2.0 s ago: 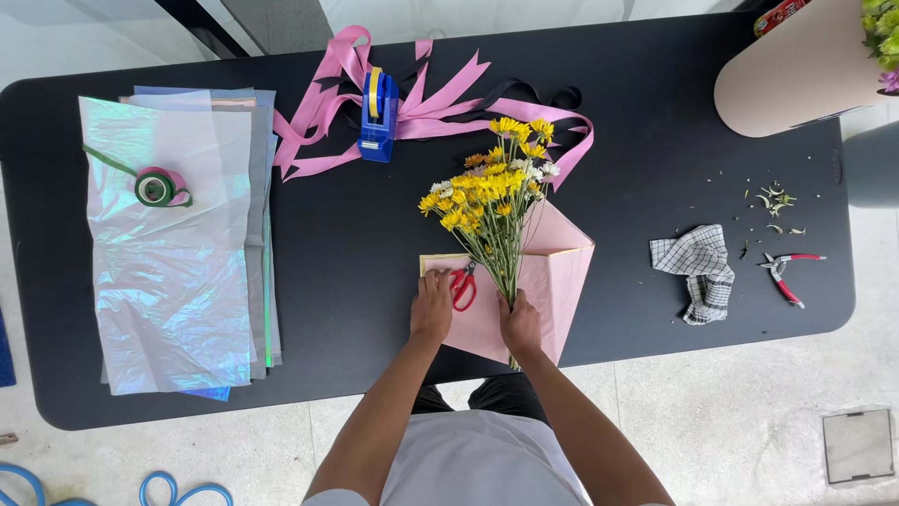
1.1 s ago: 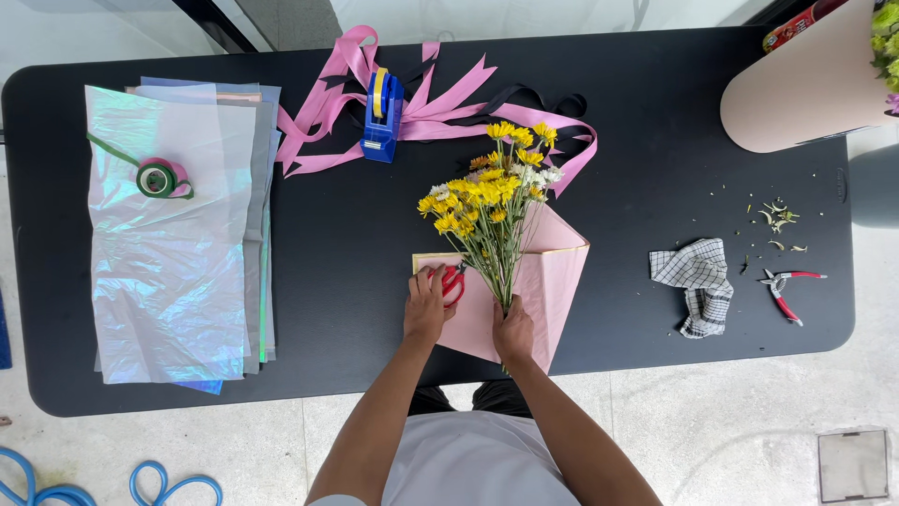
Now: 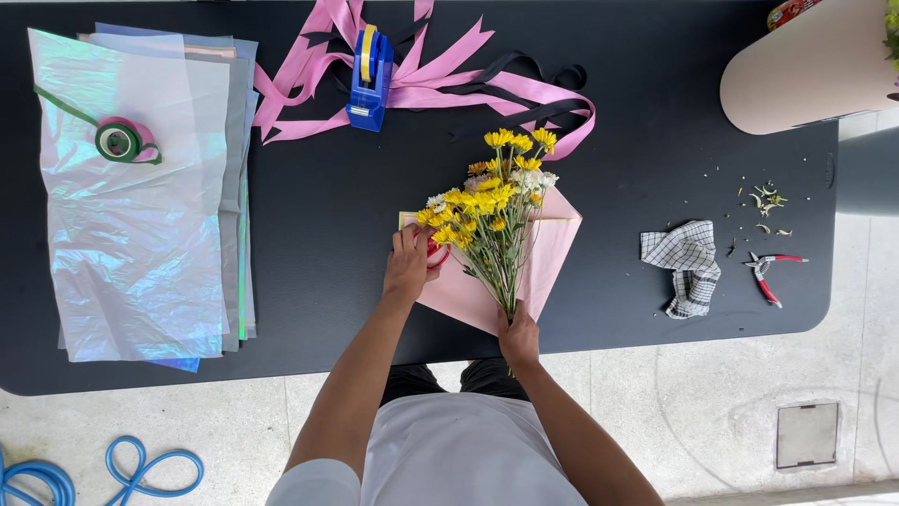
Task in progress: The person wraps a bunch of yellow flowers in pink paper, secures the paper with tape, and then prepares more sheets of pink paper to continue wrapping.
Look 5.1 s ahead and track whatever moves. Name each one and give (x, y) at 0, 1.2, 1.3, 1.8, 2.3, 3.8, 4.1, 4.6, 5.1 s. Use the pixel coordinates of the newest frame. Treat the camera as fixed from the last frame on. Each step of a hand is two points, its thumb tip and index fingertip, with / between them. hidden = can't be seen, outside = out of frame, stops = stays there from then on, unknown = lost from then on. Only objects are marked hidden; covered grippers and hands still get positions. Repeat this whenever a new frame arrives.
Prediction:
red-handled scissors: (438, 247) (338, 286) (333, 287) stops
left hand: (438, 270)/(428, 228) (349, 314)/(317, 286) (348, 314)/(312, 287) (528, 312)/(530, 301) (537, 302)/(536, 298) (576, 314)/(575, 311) (582, 315)/(580, 311) (591, 316)/(588, 314) (592, 311)/(586, 286)
right hand: (501, 308)/(508, 305) (495, 308)/(513, 297) (495, 306)/(515, 294) (530, 310)/(528, 305) (543, 306)/(542, 298) (572, 306)/(571, 299) (582, 307)/(579, 300) (589, 312)/(589, 303) (681, 270)/(686, 270)

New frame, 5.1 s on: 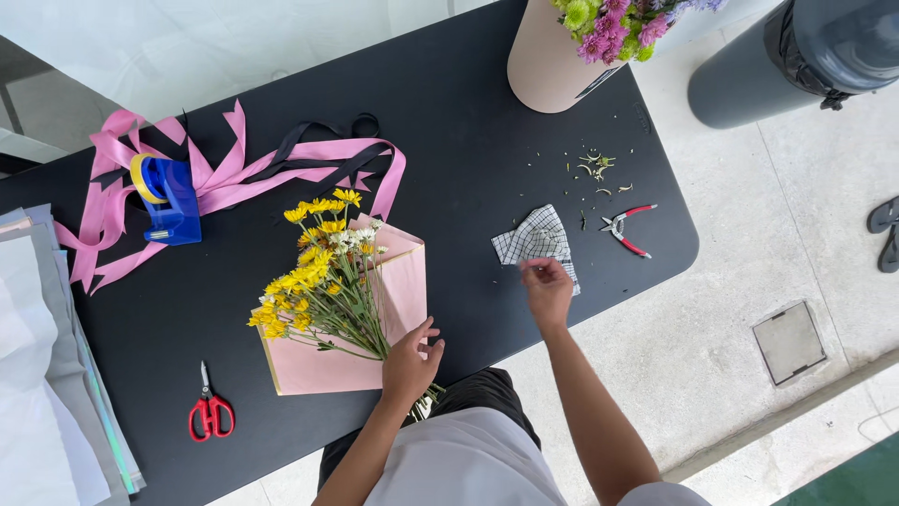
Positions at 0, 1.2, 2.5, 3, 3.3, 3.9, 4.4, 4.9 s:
bunch of yellow flowers: (337, 294) (337, 294) (323, 297) (327, 294) (322, 295) (312, 302) stops
pink wrapping paper with gold edge: (353, 323) (353, 323) (339, 324) (346, 325) (342, 326) (329, 331) stops
left hand: (438, 342)/(432, 319) (384, 379)/(385, 367) (382, 379)/(368, 362) (407, 394)/(384, 388) (412, 396)/(382, 385) (401, 406)/(370, 391) (397, 407)/(374, 378) (390, 399)/(364, 377)
right hand: (521, 267)/(525, 265) (452, 289)/(465, 279) (388, 352)/(396, 347) (382, 378)/(400, 377) (378, 381)/(392, 390) (363, 388)/(380, 385) (362, 369)/(369, 369) (365, 351)/(373, 355)

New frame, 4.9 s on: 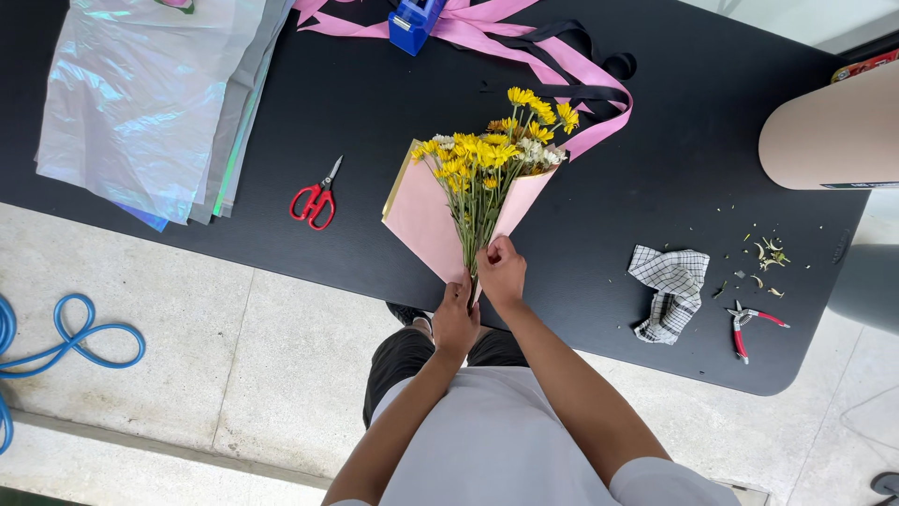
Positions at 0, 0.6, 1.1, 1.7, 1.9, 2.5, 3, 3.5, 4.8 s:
bunch of yellow flowers: (482, 183) (476, 180) (486, 183) (493, 183) (488, 184) (477, 185) (480, 185) (480, 185) (503, 179)
pink wrapping paper with gold edge: (468, 216) (465, 213) (479, 218) (481, 218) (472, 218) (467, 217) (469, 218) (468, 220) (487, 223)
left hand: (473, 305)/(467, 271) (475, 304)/(470, 277) (488, 300)/(492, 282) (496, 295)/(490, 300) (493, 297)/(487, 290) (472, 290)/(470, 284) (481, 299)/(472, 285) (453, 273)/(438, 272) (463, 227)/(447, 208)
right hand: (487, 251)/(492, 259) (479, 252)/(480, 247) (518, 252)/(530, 250) (527, 253)/(545, 235) (504, 255)/(511, 242) (478, 264)/(479, 256) (470, 274)/(482, 276) (473, 281)/(483, 274) (476, 294)/(488, 279)

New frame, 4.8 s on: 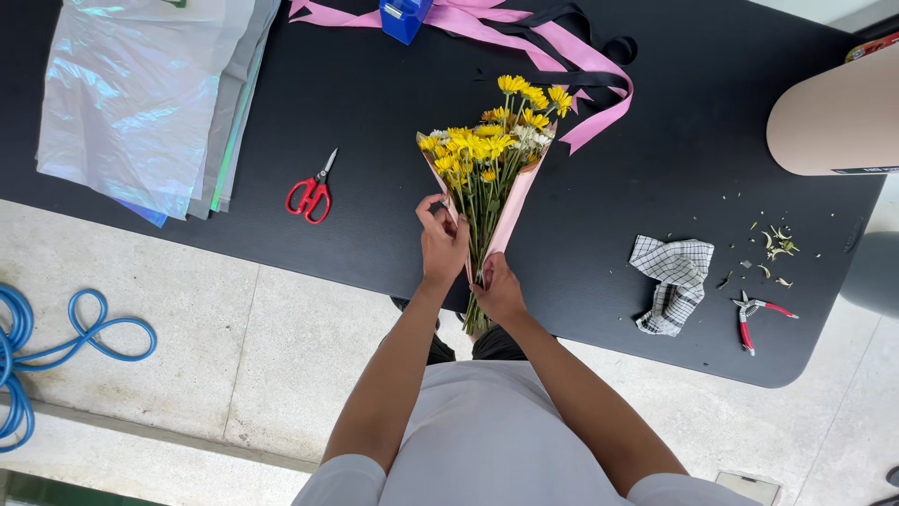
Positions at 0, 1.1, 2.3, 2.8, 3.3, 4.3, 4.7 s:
bunch of yellow flowers: (486, 174) (486, 174) (486, 174) (486, 174) (486, 174) (506, 162) (508, 161)
pink wrapping paper with gold edge: (482, 214) (484, 205) (487, 201) (492, 206) (494, 204) stops
left hand: (457, 218)/(440, 199) (493, 256)/(477, 248) (482, 239)/(478, 238) (482, 234)/(474, 240) (488, 231)/(480, 236) (499, 252)/(500, 234) (487, 260)/(501, 232)
right hand: (473, 286)/(485, 270) (479, 262)/(485, 267) (482, 257)/(503, 248) (503, 272)/(511, 274) (505, 282)/(507, 281) (499, 252)/(507, 250) (487, 255)/(503, 251)

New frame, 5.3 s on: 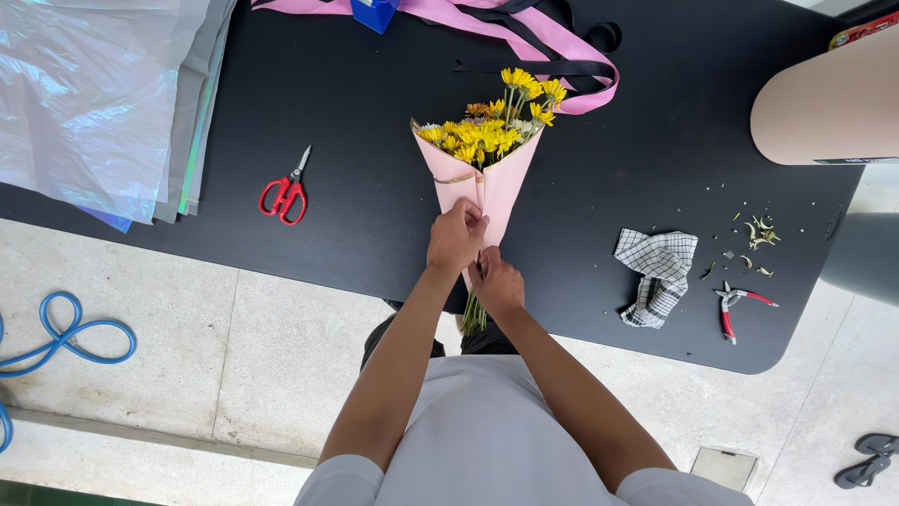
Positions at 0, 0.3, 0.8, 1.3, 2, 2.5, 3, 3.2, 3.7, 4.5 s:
left hand: (485, 218)/(477, 218) (484, 218)/(478, 217) (479, 220)/(473, 216) (485, 220)/(478, 213) (479, 293)/(465, 285) (472, 276)/(459, 260) (476, 272)/(470, 259) (474, 272)/(469, 264) (479, 268)/(464, 259) (483, 258)/(478, 255)
right hand: (474, 263)/(484, 264) (476, 258)/(485, 267) (479, 259)/(485, 264) (478, 259)/(483, 253) (473, 250)/(475, 266) (474, 256)/(481, 268) (470, 245)/(478, 234) (461, 240)/(473, 225) (467, 234)/(477, 240) (474, 234)/(487, 232)

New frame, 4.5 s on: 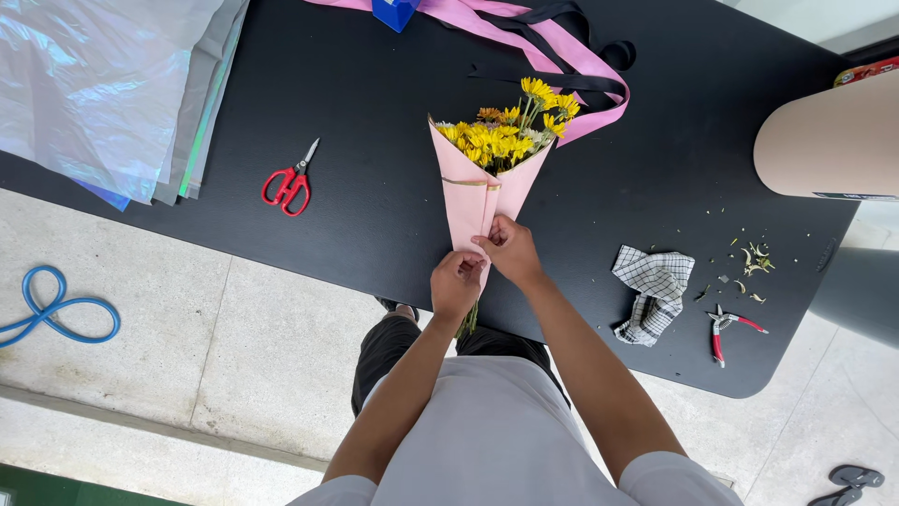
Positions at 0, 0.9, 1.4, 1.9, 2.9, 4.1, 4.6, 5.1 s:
bunch of yellow flowers: (499, 160) (499, 157) (494, 153) (498, 140) (514, 165) (502, 159) stops
pink wrapping paper with gold edge: (486, 202) (483, 202) (477, 198) (468, 199) (520, 192) (483, 204) stops
right hand: (477, 239)/(490, 238) (473, 237)/(495, 226) (492, 207)/(496, 203) outside (362, 11)/(359, 30) (502, 259)/(504, 264) (489, 260)/(493, 264) (488, 252)/(497, 257)

